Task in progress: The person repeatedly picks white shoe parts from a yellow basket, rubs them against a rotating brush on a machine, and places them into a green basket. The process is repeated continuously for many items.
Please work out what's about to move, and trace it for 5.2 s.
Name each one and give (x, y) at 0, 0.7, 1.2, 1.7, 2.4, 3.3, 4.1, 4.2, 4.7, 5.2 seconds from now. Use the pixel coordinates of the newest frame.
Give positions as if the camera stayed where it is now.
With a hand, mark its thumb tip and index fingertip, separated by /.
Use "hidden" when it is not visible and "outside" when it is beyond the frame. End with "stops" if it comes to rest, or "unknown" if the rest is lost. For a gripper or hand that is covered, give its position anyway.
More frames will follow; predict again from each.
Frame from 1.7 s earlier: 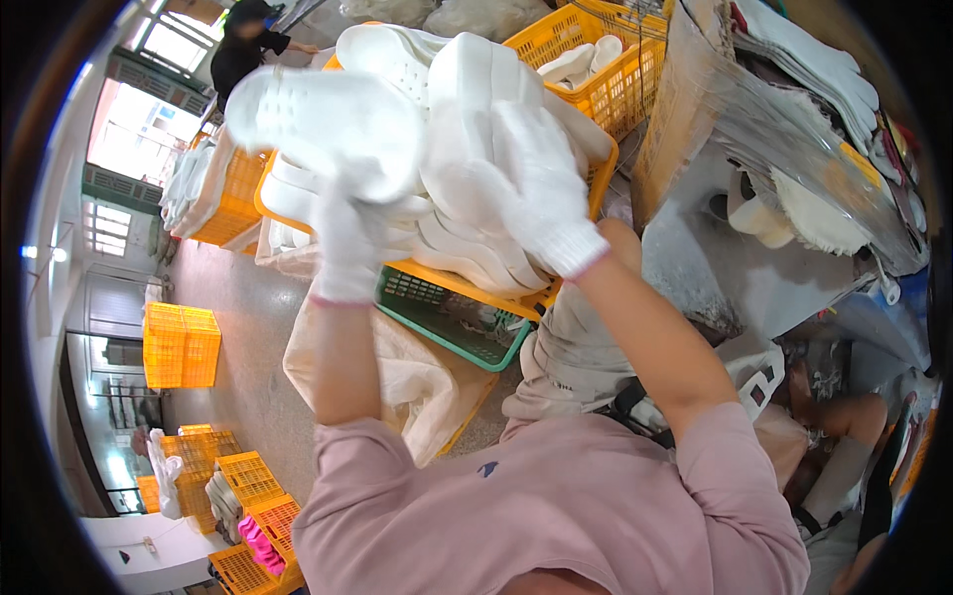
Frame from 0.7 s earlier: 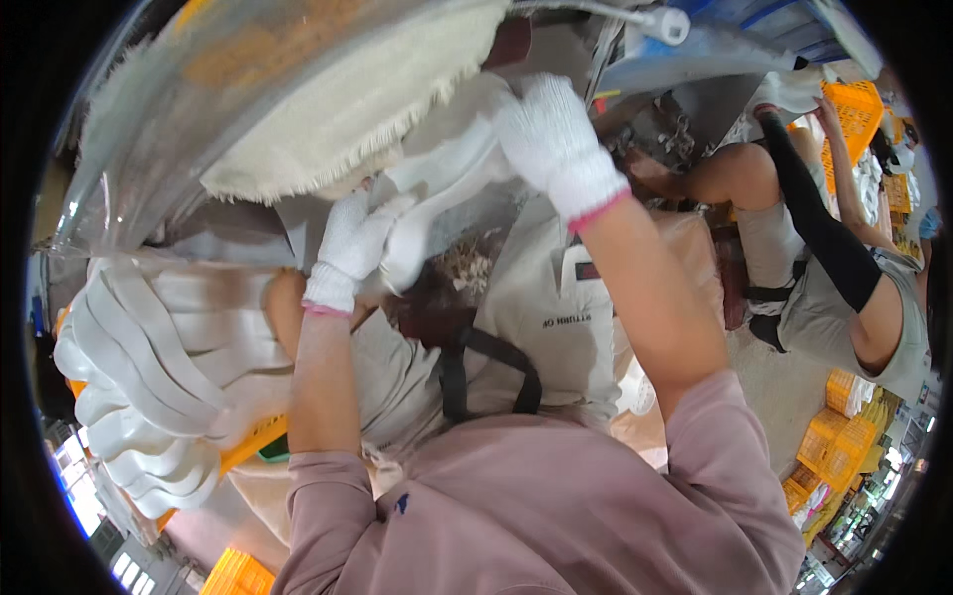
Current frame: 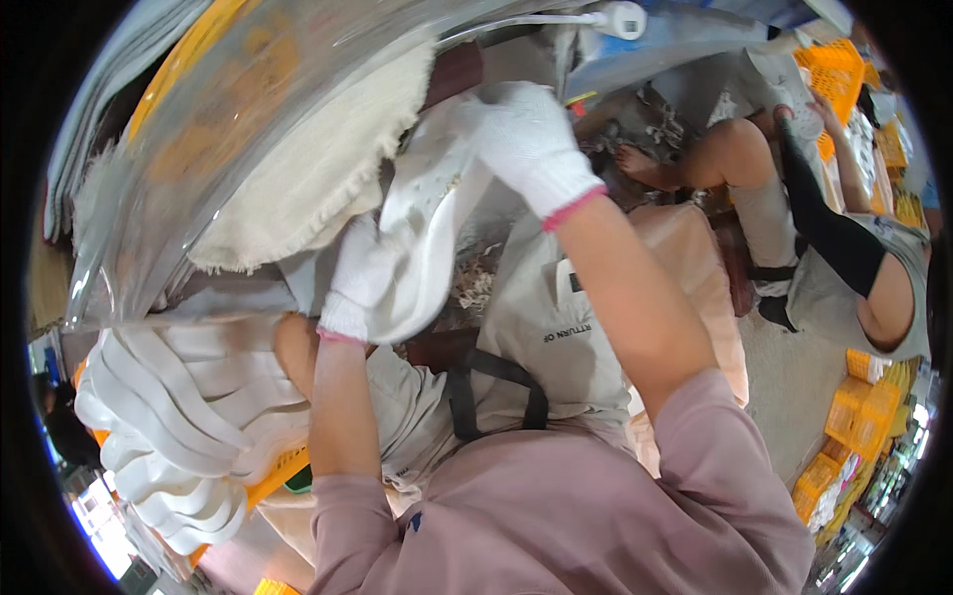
white shoe part: (429, 216) (454, 351) hidden hidden (383, 215) (416, 235) (410, 220) (416, 237) (391, 211) (427, 263)
left hand: (410, 215)/(402, 212) (687, 472)/(707, 443) (641, 518)/(668, 496) (518, 239)/(539, 225) (367, 197)/(415, 180) (384, 178)/(435, 155) (381, 189)/(421, 166) (371, 187)/(404, 162) (414, 207)/(398, 184) (385, 186)/(398, 174)
right hand: (455, 113)/(476, 114) (419, 269)/(414, 250) (440, 277)/(436, 258) (431, 338)/(430, 314) (370, 264)/(384, 236) (412, 286)/(403, 240) (416, 275)/(406, 223) (408, 269)/(410, 222) (360, 261)/(387, 225) (439, 332)/(435, 295)

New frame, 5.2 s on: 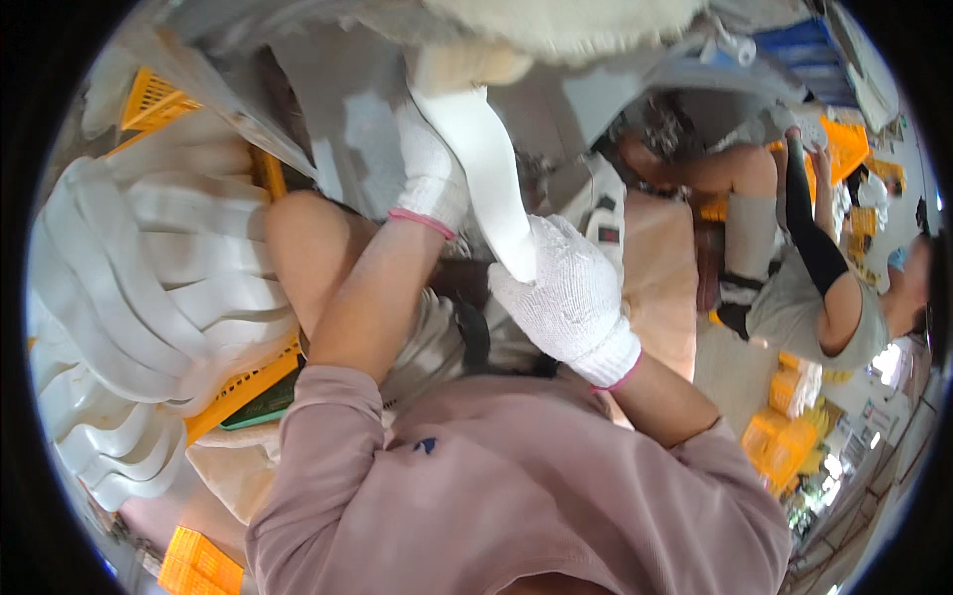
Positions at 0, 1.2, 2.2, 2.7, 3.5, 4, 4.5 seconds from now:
white shoe part: (57, 290) hidden (90, 346) (100, 344) (487, 259) (571, 76) (619, 86)
left hand: (451, 87)/(468, 81) (254, 317)/(183, 275) (66, 298)/(47, 266) unknown
right hand: (498, 242)/(501, 202) (647, 336)/(651, 319) (154, 317)/(126, 252) (144, 320)/(133, 296) (583, 277)/(566, 239) (599, 111)/(613, 108) (621, 114)/(664, 85)

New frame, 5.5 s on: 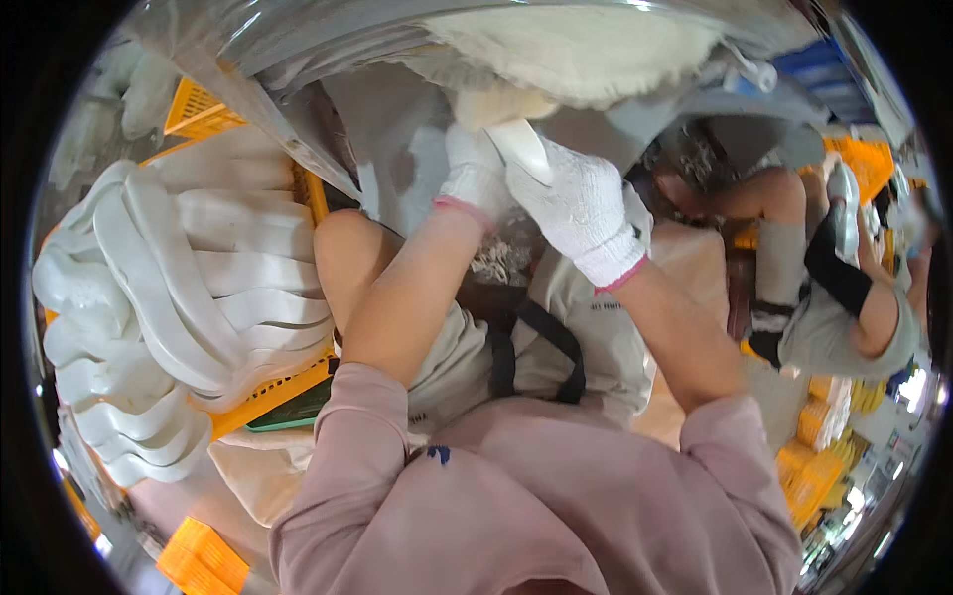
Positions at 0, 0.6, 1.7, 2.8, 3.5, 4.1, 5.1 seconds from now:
white shoe part: (518, 149) (538, 229) (499, 154) (559, 229) (689, 434) hidden hidden
white shoe part: (131, 283) (131, 283) (131, 283) (131, 283) hidden hidden (563, 242)
left hand: (471, 106)/(497, 98) (484, 100)/(541, 111) (478, 115)/(501, 114) (468, 136)/(501, 122) (565, 219)/(543, 222) (201, 231)/(139, 218) (499, 200)/(515, 183)
right hand: (525, 205)/(526, 175) (505, 229)/(508, 169) (474, 186)/(518, 149) (594, 275)/(588, 249) (677, 403)/(684, 395) (551, 305)/(550, 295) (629, 312)/(624, 279)

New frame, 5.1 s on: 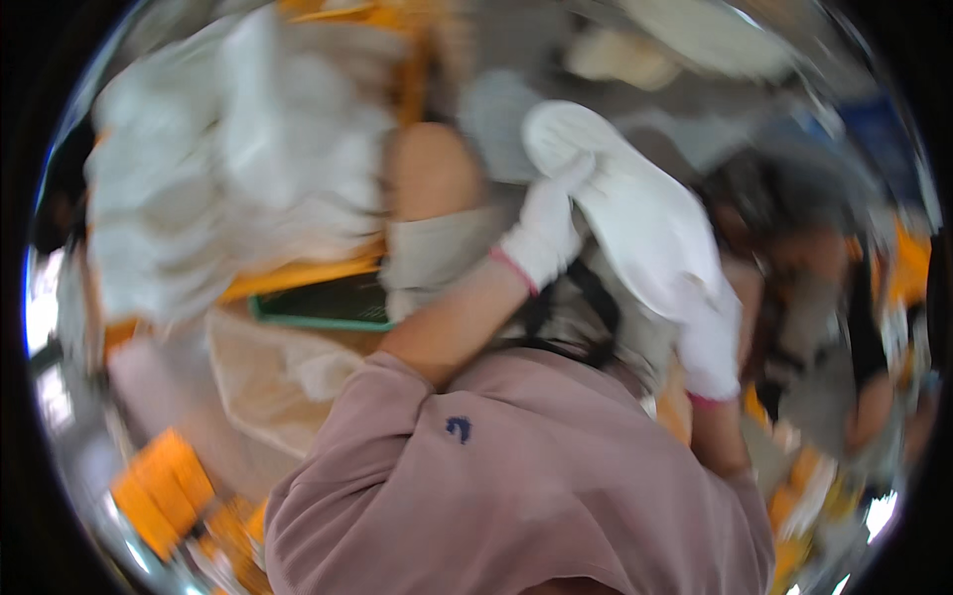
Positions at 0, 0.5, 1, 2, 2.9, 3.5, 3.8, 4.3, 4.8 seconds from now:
white shoe part: (622, 208) (628, 105) (668, 91) (598, 122) (604, 147) (601, 101) (608, 159) (598, 142) (628, 166)
left hand: (578, 150)/(594, 144) (592, 86)/(583, 87) (640, 63)/(616, 71) (584, 81)/(612, 87) (564, 75)/(612, 94) (596, 86)/(604, 78) (566, 87)/(593, 93) (565, 49)/(581, 58) (589, 95)/(610, 102)
right hand: (667, 285)/(669, 258) (687, 108)/(697, 99) (707, 100)/(732, 100) (589, 143)/(599, 115) (579, 175)/(611, 148) (573, 113)/(607, 102) (594, 222)/(615, 193) (600, 164)/(610, 162) (657, 255)/(649, 227)

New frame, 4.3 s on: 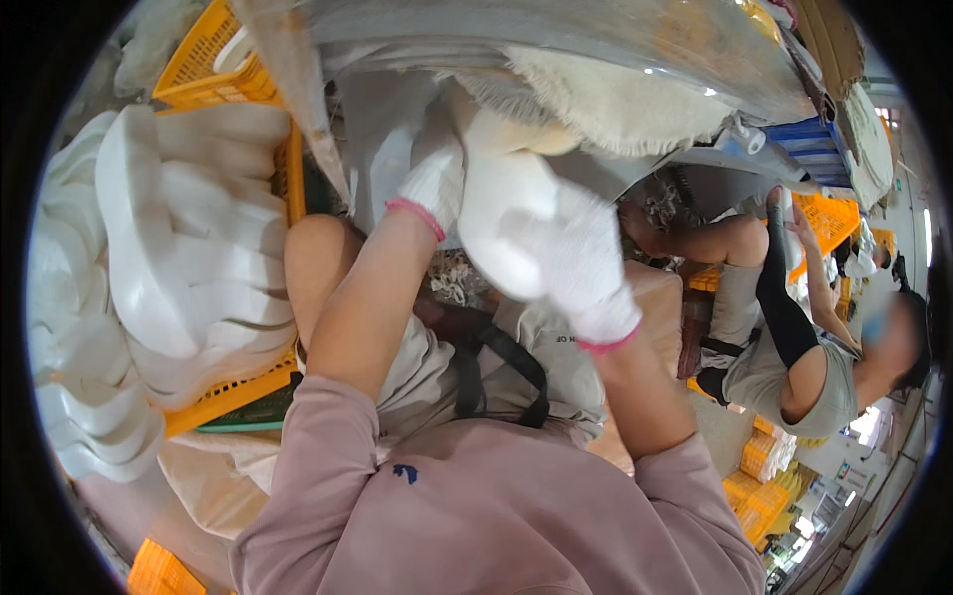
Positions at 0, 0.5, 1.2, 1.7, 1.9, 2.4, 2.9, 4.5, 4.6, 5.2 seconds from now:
white shoe part: (506, 208) (540, 223) hidden hidden hidden hidden hidden hidden hidden hidden
white shoe part: (146, 231) (146, 231) (160, 371) (645, 239) (568, 140) (619, 139) (606, 183) (501, 195) (507, 184) (504, 162)
left hand: (460, 99)/(478, 106) (489, 148)/(512, 151) (155, 348)/(161, 279) (590, 158)/(600, 158) (489, 129)/(473, 132) (564, 114)/(560, 127) (585, 148)/(584, 147) (450, 114)/(490, 123) (454, 121)/(494, 131) (455, 138)/(479, 123)
right hand: (513, 243)/(523, 235) (580, 305)/(568, 279) (559, 358)/(529, 327) (659, 289)/(675, 260) (619, 159)/(627, 135) (629, 159)/(666, 138) (593, 245)/(603, 185) (478, 235)/(510, 199) (477, 237)/(510, 198) (470, 175)/(512, 163)

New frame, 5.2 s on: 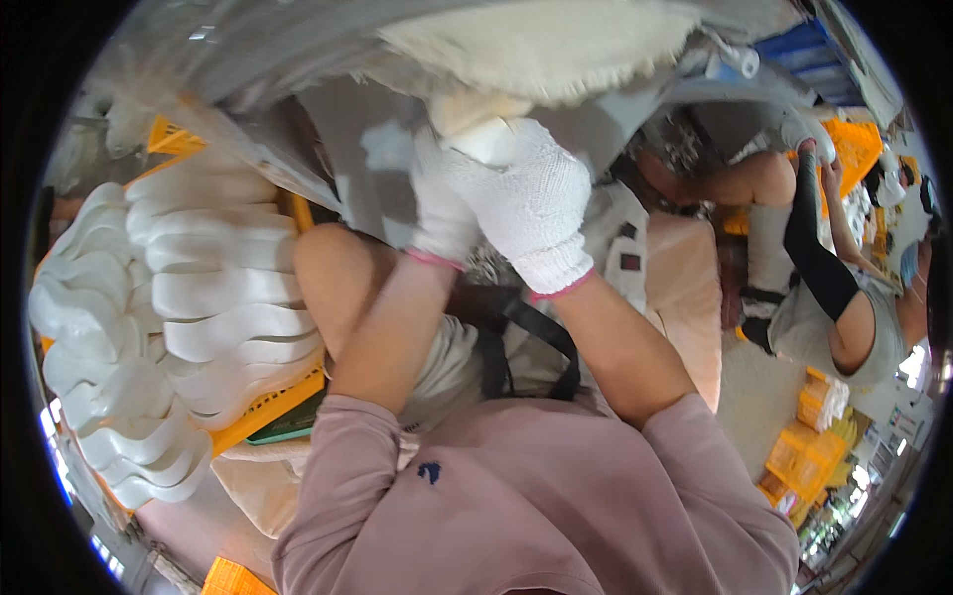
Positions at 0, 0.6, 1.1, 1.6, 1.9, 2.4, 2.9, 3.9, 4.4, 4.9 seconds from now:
white shoe part: (484, 141) (503, 158) (553, 195) hidden hidden hidden hidden hidden hidden hidden
white shoe part: hidden hidden hidden (223, 320) (249, 320) (233, 315) (309, 446) (507, 145) (578, 87) (597, 139)
stack of white shoe parts: (223, 268) (223, 268) (223, 268) (205, 250) (234, 243) (193, 253) (210, 266) stops
left hand: (436, 127)/(458, 107) (440, 102)/(461, 90) (460, 123)/(493, 117) (230, 299)/(168, 293) (304, 354)/(226, 338) (243, 348)/(191, 320) (183, 441)/(180, 413) (469, 144)/(464, 132) (528, 76)/(522, 82) (574, 123)/(574, 124)
right hand: (449, 163)/(491, 141) (507, 216)/(520, 204) (617, 288)/(600, 266) (661, 335)/(664, 317) (274, 336)/(237, 274) (241, 271)/(210, 241) (426, 395)/(376, 354) (577, 100)/(584, 92) (611, 101)/(640, 79) (600, 179)/(592, 136)

